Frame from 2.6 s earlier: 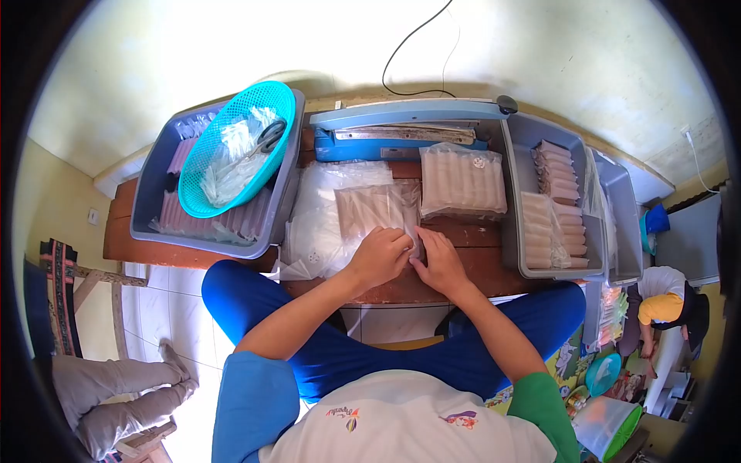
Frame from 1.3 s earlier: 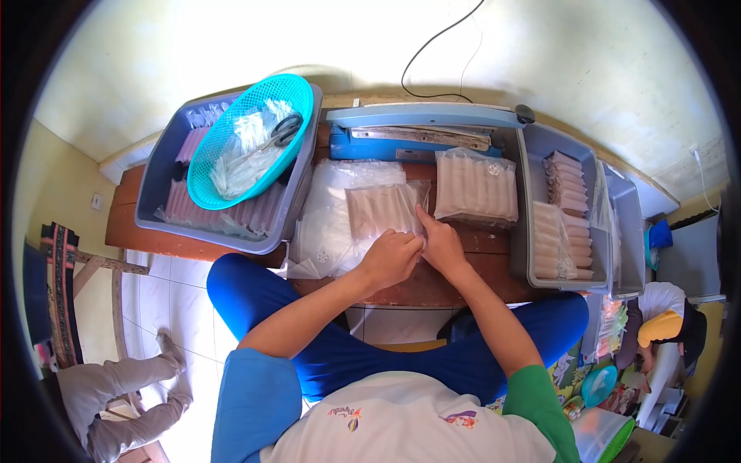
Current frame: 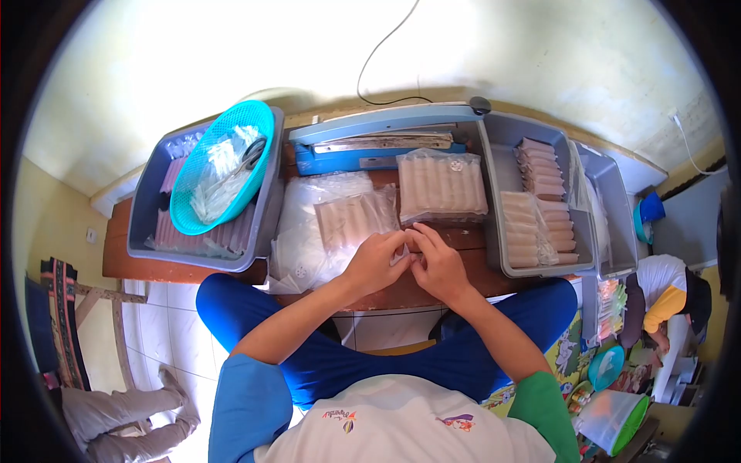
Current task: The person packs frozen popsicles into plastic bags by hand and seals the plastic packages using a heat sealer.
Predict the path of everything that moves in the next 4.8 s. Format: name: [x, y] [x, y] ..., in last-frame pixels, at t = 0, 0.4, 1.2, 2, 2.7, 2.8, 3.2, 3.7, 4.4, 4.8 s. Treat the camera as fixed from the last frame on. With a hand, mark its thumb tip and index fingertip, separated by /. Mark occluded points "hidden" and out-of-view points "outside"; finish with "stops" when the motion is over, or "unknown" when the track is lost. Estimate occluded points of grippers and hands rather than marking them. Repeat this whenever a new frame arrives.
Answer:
pale brown popsicle: hidden hidden [551, 199] [539, 185] [413, 235] [407, 234] [395, 242] [429, 229] [388, 263] [398, 248]
left hand: [411, 259]/[410, 247] [507, 217]/[505, 205] [543, 209]/[546, 200] [535, 180]/[530, 173] [392, 211]/[395, 223] [387, 213]/[390, 224] [380, 223]/[379, 231] [393, 260]/[390, 236] [386, 243]/[383, 238] [387, 247]/[385, 244]
right hand: [416, 259]/[411, 232] [513, 205]/[510, 197] [558, 205]/[552, 199] [551, 195]/[551, 182] [431, 252]/[427, 233] [422, 254]/[418, 237] [405, 260]/[401, 246] [437, 245]/[436, 229] [397, 285]/[391, 275] [401, 270]/[397, 263]

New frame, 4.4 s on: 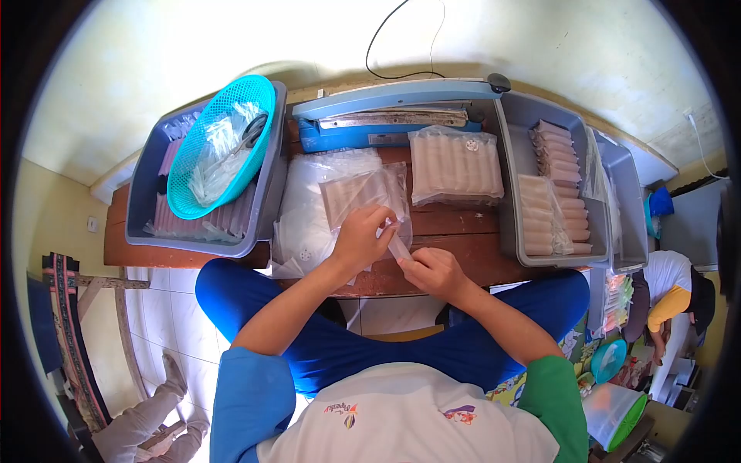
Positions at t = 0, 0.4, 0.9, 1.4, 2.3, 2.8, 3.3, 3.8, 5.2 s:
pale brown popsicle: [398, 248] [409, 231] [409, 227] [408, 222] hidden hidden hidden hidden hidden
left hand: [397, 226]/[393, 221] [398, 230]/[396, 227] [399, 236]/[399, 233] [399, 240]/[399, 237] [398, 242]/[399, 239] [395, 237]/[398, 204] [399, 240]/[397, 201] unknown
right hand: [408, 271]/[402, 261] [412, 255]/[408, 247] [409, 255]/[414, 248] [413, 243]/[415, 222] [408, 233]/[408, 214] [408, 229]/[407, 219] [407, 222]/[406, 209] [404, 216]/[403, 202] [377, 227]/[376, 206]

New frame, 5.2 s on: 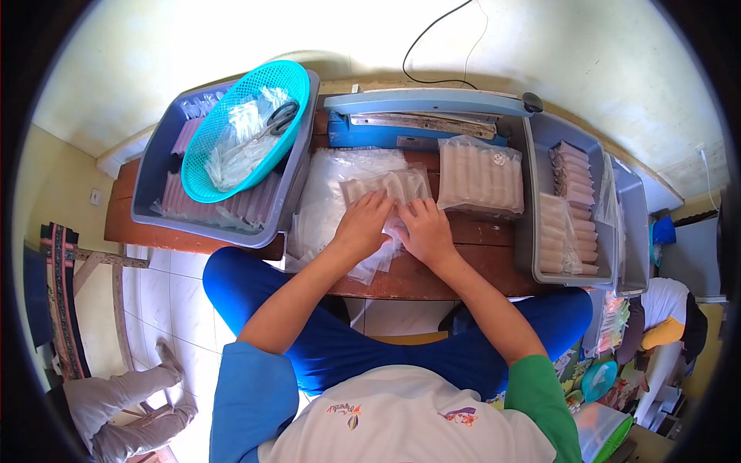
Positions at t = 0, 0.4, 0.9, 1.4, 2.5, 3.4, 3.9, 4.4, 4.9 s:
clear plastic bag of popsicles: [387, 197] [388, 197] [388, 197] [389, 197] [391, 204] [392, 202] [387, 195] [414, 229] [414, 227]
left hand: [387, 237]/[394, 197] [384, 233]/[390, 196] [376, 220]/[380, 190] [372, 226]/[376, 195] [345, 255]/[360, 235] [354, 235]/[357, 230] [327, 175]/[331, 171] [359, 208]/[364, 210] [357, 212]/[364, 213]
right hand: [399, 230]/[400, 209] [398, 224]/[399, 210] [390, 223]/[392, 210] [389, 223]/[392, 212] [437, 240]/[439, 225] [439, 240]/[439, 231] [452, 185]/[451, 181] [472, 218]/[466, 220] [457, 236]/[460, 205]

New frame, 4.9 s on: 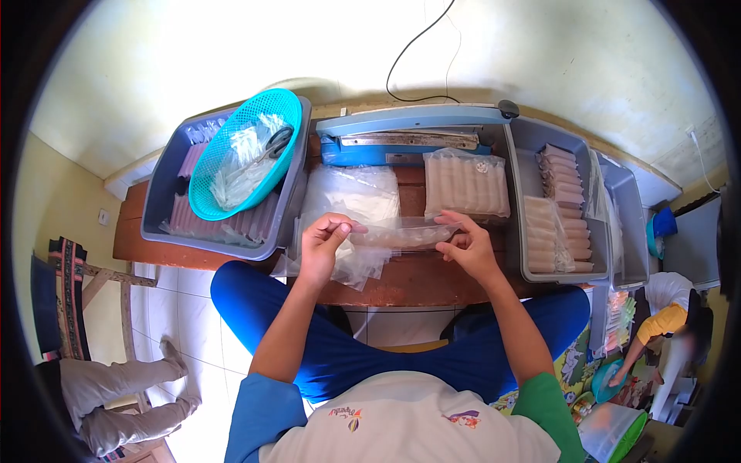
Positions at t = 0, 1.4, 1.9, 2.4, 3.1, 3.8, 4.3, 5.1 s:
clear plastic bag of popsicles: [401, 235] [401, 237] [414, 220] [444, 186] [444, 170] [443, 169] [440, 163] [440, 162]
left hand: [347, 224]/[353, 225] [351, 226]/[358, 222] [355, 185]/[367, 189] [397, 144]/[404, 149] [402, 133]/[401, 134] [395, 135]/[406, 151] [402, 142]/[413, 143] [406, 145]/[415, 149]
right hand: [442, 242]/[444, 212] [443, 234]/[436, 223] [464, 196]/[456, 202] [482, 152]/[479, 159] [476, 138]/[474, 143] [475, 136]/[476, 143] [472, 134]/[473, 141] [478, 141]/[485, 136]

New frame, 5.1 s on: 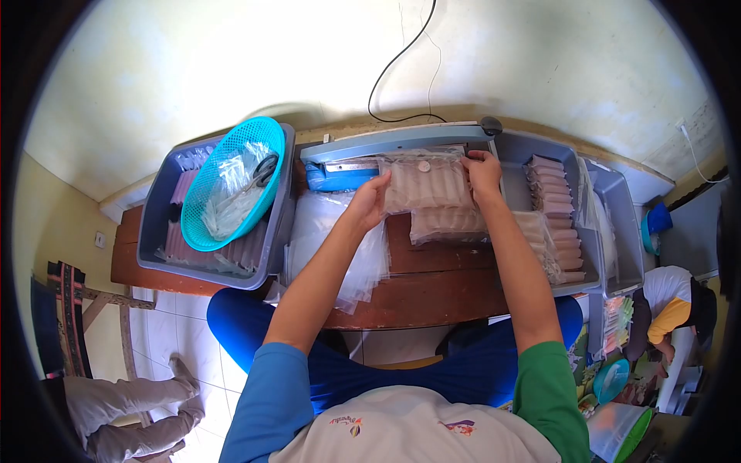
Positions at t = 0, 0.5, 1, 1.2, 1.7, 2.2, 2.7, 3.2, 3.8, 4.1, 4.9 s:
clear plastic bag of popsicles: [425, 183] [424, 182] [422, 181] [422, 181] [422, 181] [420, 181] [417, 182] [415, 182] [414, 181] [410, 182] [403, 183]
left hand: [390, 170]/[399, 171] [391, 168]/[399, 168] [389, 168]/[398, 168] [388, 167]/[396, 169] [387, 166]/[395, 170] [383, 168]/[390, 171] stops
right hand: [462, 158]/[470, 152] [465, 156]/[469, 150] [462, 156]/[465, 153] [470, 156]/[472, 144] [485, 158]/[485, 128] [485, 162]/[485, 131] [485, 162]/[485, 132] [484, 164]/[485, 134] [485, 157]/[486, 126] [435, 150]/[427, 133] [380, 133]/[371, 140]

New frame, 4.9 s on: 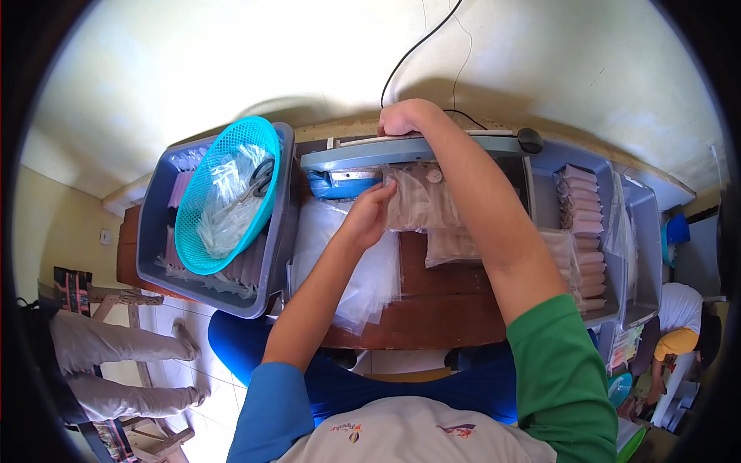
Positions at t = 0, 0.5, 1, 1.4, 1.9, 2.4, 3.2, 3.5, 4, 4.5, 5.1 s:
right hand: [395, 133]/[384, 139] [389, 116]/[386, 114] [511, 147]/[520, 122] [519, 166]/[522, 129] [517, 167]/[518, 135] stops

